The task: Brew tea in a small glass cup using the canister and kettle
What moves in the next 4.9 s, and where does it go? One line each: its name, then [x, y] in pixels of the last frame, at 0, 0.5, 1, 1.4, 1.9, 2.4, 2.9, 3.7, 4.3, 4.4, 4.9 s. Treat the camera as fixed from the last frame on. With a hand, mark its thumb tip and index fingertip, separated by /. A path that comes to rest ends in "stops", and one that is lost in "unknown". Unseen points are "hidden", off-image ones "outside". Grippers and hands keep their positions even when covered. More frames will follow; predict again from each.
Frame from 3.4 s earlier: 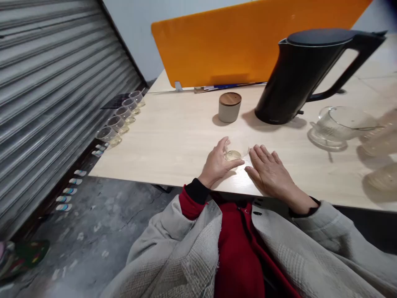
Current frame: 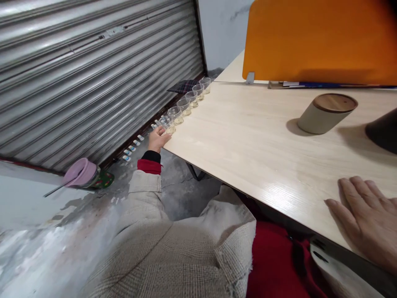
left hand: [171, 135]/[164, 127] [173, 130]/[166, 130] [170, 133]/[161, 128] [199, 152]/[193, 143] [284, 181]/[289, 171] [287, 182]/[288, 171] [286, 183]/[289, 173] [281, 174]/[281, 168] stops

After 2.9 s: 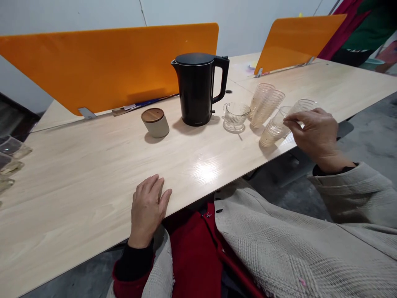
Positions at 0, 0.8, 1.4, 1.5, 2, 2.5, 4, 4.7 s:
clear plastic cup: [279, 123] [166, 157] [167, 155] [167, 155] [169, 155] [168, 156] [166, 160] [166, 160]
grey-green tea canister: [156, 125] [156, 125] [156, 125] [156, 125] [156, 125] [156, 125] [156, 125] [177, 125]
round wooden lid: [153, 115] [153, 115] [153, 115] [153, 115] [153, 115] [153, 115] [153, 115] [183, 111]
left hand: [169, 189]/[167, 180] [160, 188]/[158, 182] [161, 188]/[159, 183] [161, 188]/[159, 182] [161, 188]/[158, 183] [161, 189]/[159, 183] [161, 188]/[159, 183] [157, 189]/[155, 182]
right hand: [284, 120]/[285, 121] [170, 155]/[170, 159] [171, 156]/[169, 160] [173, 156]/[168, 159] [169, 129]/[166, 114] [165, 153]/[166, 153] [151, 125]/[154, 104] [173, 123]/[174, 101]

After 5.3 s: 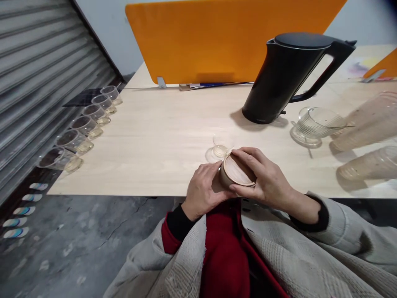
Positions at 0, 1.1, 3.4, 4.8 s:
round wooden lid: [239, 169] [247, 162] [267, 152] [267, 152]
long gold spoon: [335, 127] [335, 127] [276, 163] [246, 167]
right hand: [230, 186]/[229, 149] [237, 175]/[237, 145] [316, 191]/[293, 174] [261, 185]/[248, 182]

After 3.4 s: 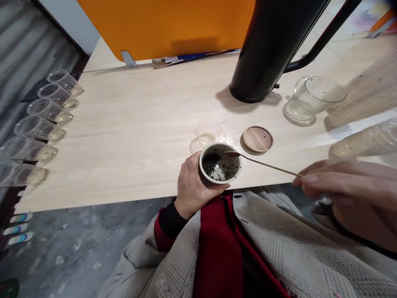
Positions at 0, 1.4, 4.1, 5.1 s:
long gold spoon: [264, 164] [229, 170] hidden [250, 126]
right hand: [311, 192]/[285, 179] [247, 186]/[233, 185] unknown

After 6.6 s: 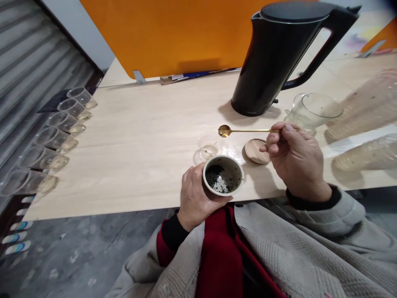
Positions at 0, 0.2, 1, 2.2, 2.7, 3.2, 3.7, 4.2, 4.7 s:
grey-green tea canister: [223, 177] [223, 177] [220, 177] [222, 177] [218, 185] [218, 182] [166, 149] [190, 116] [195, 110]
round wooden lid: [257, 151] [257, 151] [257, 151] [255, 152] [220, 186] [219, 186] [160, 139] [187, 101] [192, 97]
long gold spoon: [251, 131] [243, 174] [348, 104] [331, 118] [331, 118] [331, 118] [331, 118] hidden hidden
left hand: [233, 196]/[210, 164] [233, 196]/[211, 164] [227, 191]/[208, 163] [233, 194]/[208, 165] [238, 207]/[212, 167] [237, 198]/[212, 163] [184, 160]/[150, 137] [198, 119]/[182, 103] [202, 116]/[188, 99]
right hand: [286, 124]/[278, 129] [290, 170]/[280, 171] [386, 102]/[378, 107] [248, 159]/[251, 137] [217, 213]/[207, 165] [216, 198]/[204, 164] [268, 155]/[261, 126] [257, 143]/[249, 135] [252, 146]/[245, 142]

